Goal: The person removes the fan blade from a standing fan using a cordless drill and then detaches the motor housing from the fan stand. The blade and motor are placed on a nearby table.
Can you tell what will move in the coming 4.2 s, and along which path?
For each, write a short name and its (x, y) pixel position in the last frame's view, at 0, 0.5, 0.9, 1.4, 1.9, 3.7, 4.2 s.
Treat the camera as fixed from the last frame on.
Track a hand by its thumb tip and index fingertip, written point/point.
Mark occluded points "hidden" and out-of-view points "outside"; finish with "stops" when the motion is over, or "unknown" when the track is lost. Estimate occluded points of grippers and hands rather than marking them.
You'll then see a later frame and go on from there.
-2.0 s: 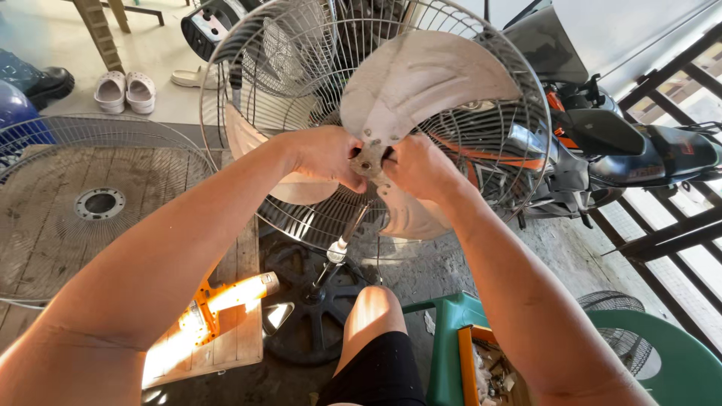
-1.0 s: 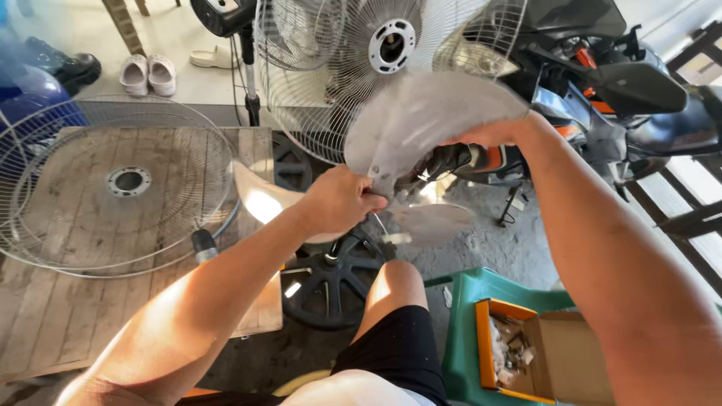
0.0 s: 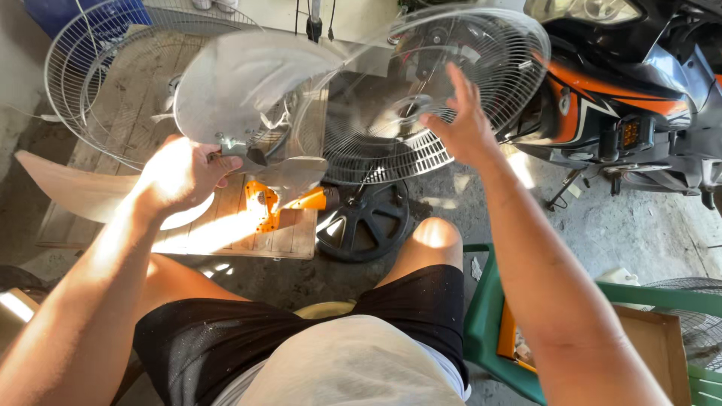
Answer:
three-blade metal fan propeller: (235, 152) (218, 137) (189, 104) (228, 94) (261, 111) (302, 102) (302, 102)
round wire fan guard: (415, 107) (438, 149) (452, 176) (452, 176) (449, 178) (524, 170) (180, 119)
left hand: (237, 163)/(229, 167) (220, 140)/(221, 143) (175, 100)/(180, 97) (203, 78)/(210, 81) (250, 123)/(237, 126) (352, 156)/(362, 146) outside/(36, 97)
right hand: (423, 121)/(455, 66) (419, 119)/(425, 93) (393, 144)/(388, 130) (439, 175)/(435, 173) (414, 244)/(415, 242) (580, 116)/(609, 117) (265, 135)/(278, 92)

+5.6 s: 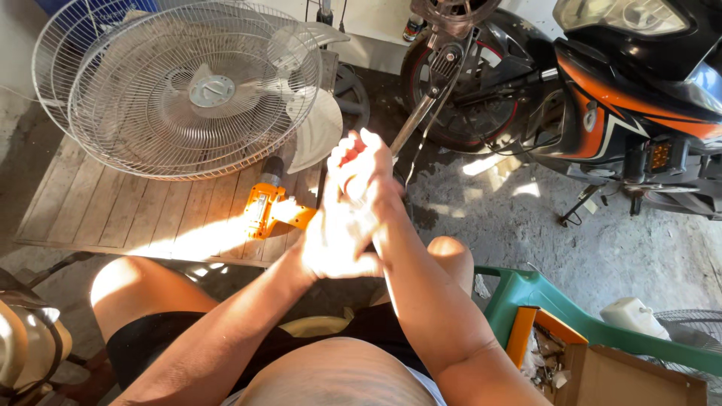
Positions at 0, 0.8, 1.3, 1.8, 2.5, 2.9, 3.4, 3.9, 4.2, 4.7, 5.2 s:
orange cordless drill: (271, 210) (271, 210) (271, 210) (271, 210) (274, 226) (372, 234) (510, 178) (556, 203) (533, 222) (483, 165) (473, 162)
standing fan with black motor housing: (453, 11) (453, 11) (453, 11) (453, 11) (453, 11) (453, 11) outside (514, 23) (515, 19) outside outside
green plastic chair: (553, 321) (623, 396) outside (573, 300) stops
open orange cardboard parts box: (575, 361) (632, 380) (643, 389) (609, 338) stops
left hand: (391, 253)/(393, 206) (510, 278)/(521, 260) (525, 321)/(531, 308) (505, 273)/(512, 257) (278, 165)/(279, 153) outside outside (563, 19)/outside (552, 10)/outside outside outside
right hand: (367, 134)/(357, 144) (509, 300)/(509, 304) outside (479, 385)/outside (277, 228)/(274, 203) (361, 241)/(375, 195) (478, 182)/(491, 163) (520, 199)/(534, 180) (497, 216)/(516, 194) (446, 171)/(513, 130) (439, 166)/(500, 122)

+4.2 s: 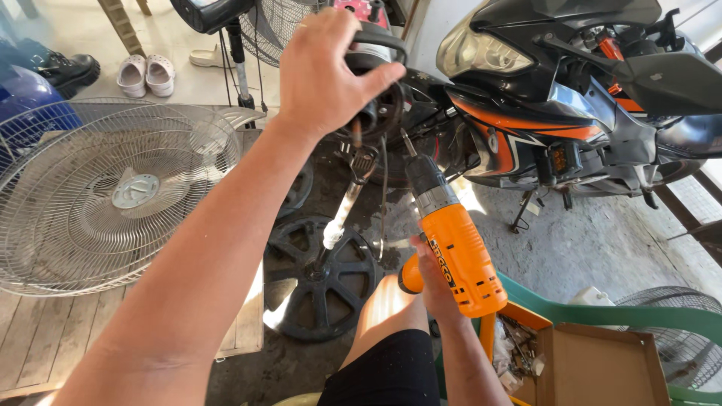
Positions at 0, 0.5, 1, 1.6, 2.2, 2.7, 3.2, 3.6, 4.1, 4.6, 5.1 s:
orange cordless drill: (455, 248) (364, 222) (340, 218) (341, 216) (320, 207) (327, 208) (347, 198) (359, 192) (378, 185) (377, 180) (365, 174)
standing fan with black motor housing: (370, 88) (344, 75) (345, 76) (342, 72) (344, 72) (344, 75) (336, 68) stops
left hand: (400, 74)/(356, 42) (365, 53)/(339, 23) (371, 53)/(343, 18) (370, 50)/(340, 22) (365, 53)/(337, 23) (366, 54)/(339, 26) (331, 65)/(303, 23) (315, 142)/(321, 144) (350, 109)/(363, 104) (348, 107)/(360, 103) (345, 105)/(358, 103)
right hand: (423, 250)/(434, 225) (357, 226)/(397, 180) (350, 223)/(387, 173) (354, 220)/(385, 172) (344, 220)/(369, 169) (350, 222)/(375, 162) (355, 213)/(380, 157) (360, 214)/(385, 162) (360, 212)/(391, 157) (359, 210)/(390, 154) (362, 204)/(385, 155)

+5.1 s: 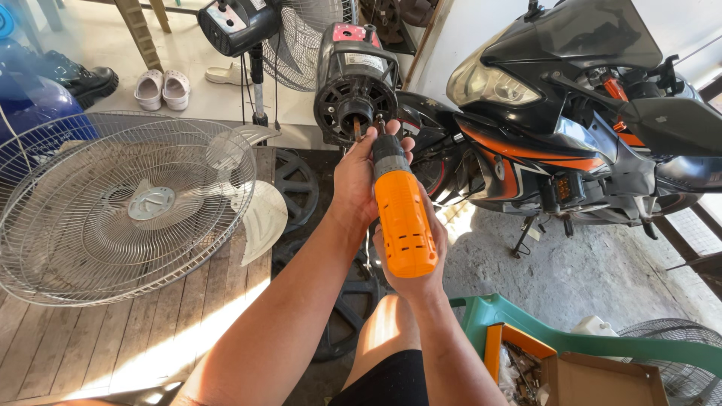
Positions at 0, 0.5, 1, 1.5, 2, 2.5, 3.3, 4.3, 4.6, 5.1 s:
orange cordless drill: (403, 214) (405, 206) (402, 203) (401, 199) (392, 203) (397, 200) (400, 222) (360, 224) (361, 219) (361, 217)
standing fan with black motor housing: (357, 90) (357, 90) (357, 90) (357, 90) (357, 90) (357, 90) (357, 90) (376, 100) stops
left hand: (369, 129)/(381, 128) (369, 128)/(388, 123) (373, 131)/(387, 127) (373, 127)/(398, 129) (391, 130)/(400, 146) (392, 128)/(404, 145) (371, 143)/(393, 142) (342, 101)/(344, 81) stops
right hand: (382, 229)/(408, 182) (382, 220)/(407, 174) (378, 219)/(410, 172) (377, 218)/(414, 169) (375, 217)/(414, 156) (382, 216)/(420, 153) (386, 234)/(423, 177) (348, 236)/(381, 179) (349, 234)/(383, 175) (349, 233)/(383, 171)

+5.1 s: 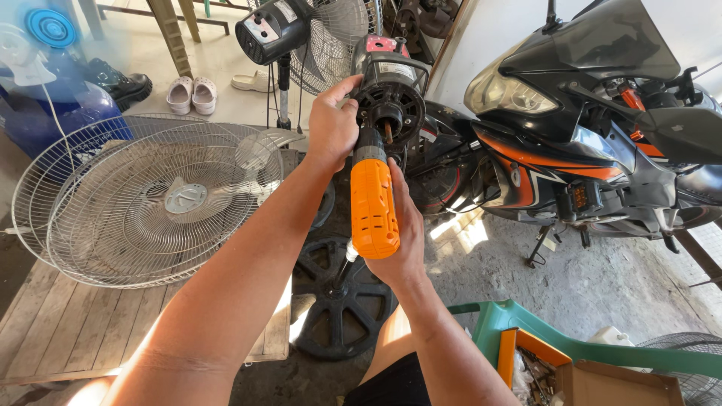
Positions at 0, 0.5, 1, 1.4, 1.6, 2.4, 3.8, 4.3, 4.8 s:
orange cordless drill: (373, 201) (367, 201) (366, 201) (365, 202) (363, 201) (367, 200) (360, 201) stops
left hand: (354, 101)/(362, 79) (357, 99)/(362, 77) (356, 99)/(364, 77) (353, 108)/(364, 79) (351, 114)/(363, 80) (352, 121)/(364, 78) stops
right hand: (362, 217)/(394, 159) (358, 215)/(392, 159) (357, 213)/(390, 159) (358, 214)/(391, 158) (363, 215)/(391, 156) (399, 211)/(379, 147) (374, 213)/(381, 147) stops

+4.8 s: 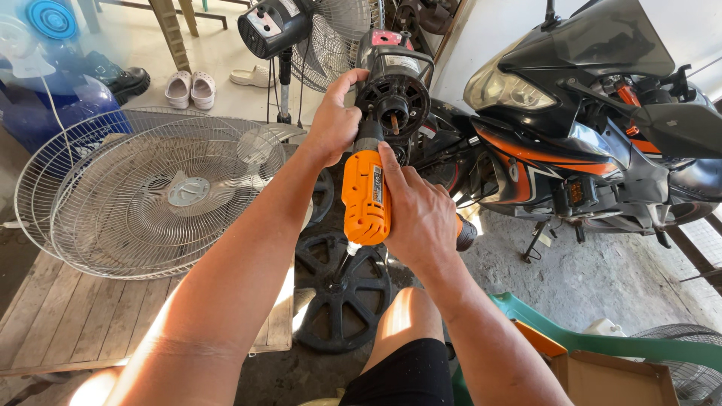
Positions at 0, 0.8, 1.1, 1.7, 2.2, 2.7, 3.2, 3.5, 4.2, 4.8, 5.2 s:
orange cordless drill: (367, 192) (352, 229) (344, 245) (255, 329) (261, 308) stops
standing fan with black motor housing: (394, 90) (387, 93) (387, 93) (387, 93) (387, 93) (385, 93) (390, 95) (380, 112) (389, 108) (387, 107) (394, 100)
left hand: (356, 116)/(369, 75) (335, 113)/(354, 127) (325, 120)/(345, 134) (180, 297)/(181, 293) (254, 261)/(244, 248) (364, 106)/(358, 83) (358, 97)/(359, 88) (379, 61)/(388, 60) (385, 53)/(383, 45) (355, 117)/(348, 108) (351, 112)/(350, 99)
right hand: (377, 202)/(389, 140) (375, 230)/(368, 181) (364, 247)/(354, 200) (259, 308)/(230, 310) (304, 250)/(300, 244) (412, 101)/(424, 69) (407, 108)/(420, 89) (393, 81)/(408, 54) (395, 68)/(402, 59) (407, 128)/(414, 121) (396, 129)/(401, 119)

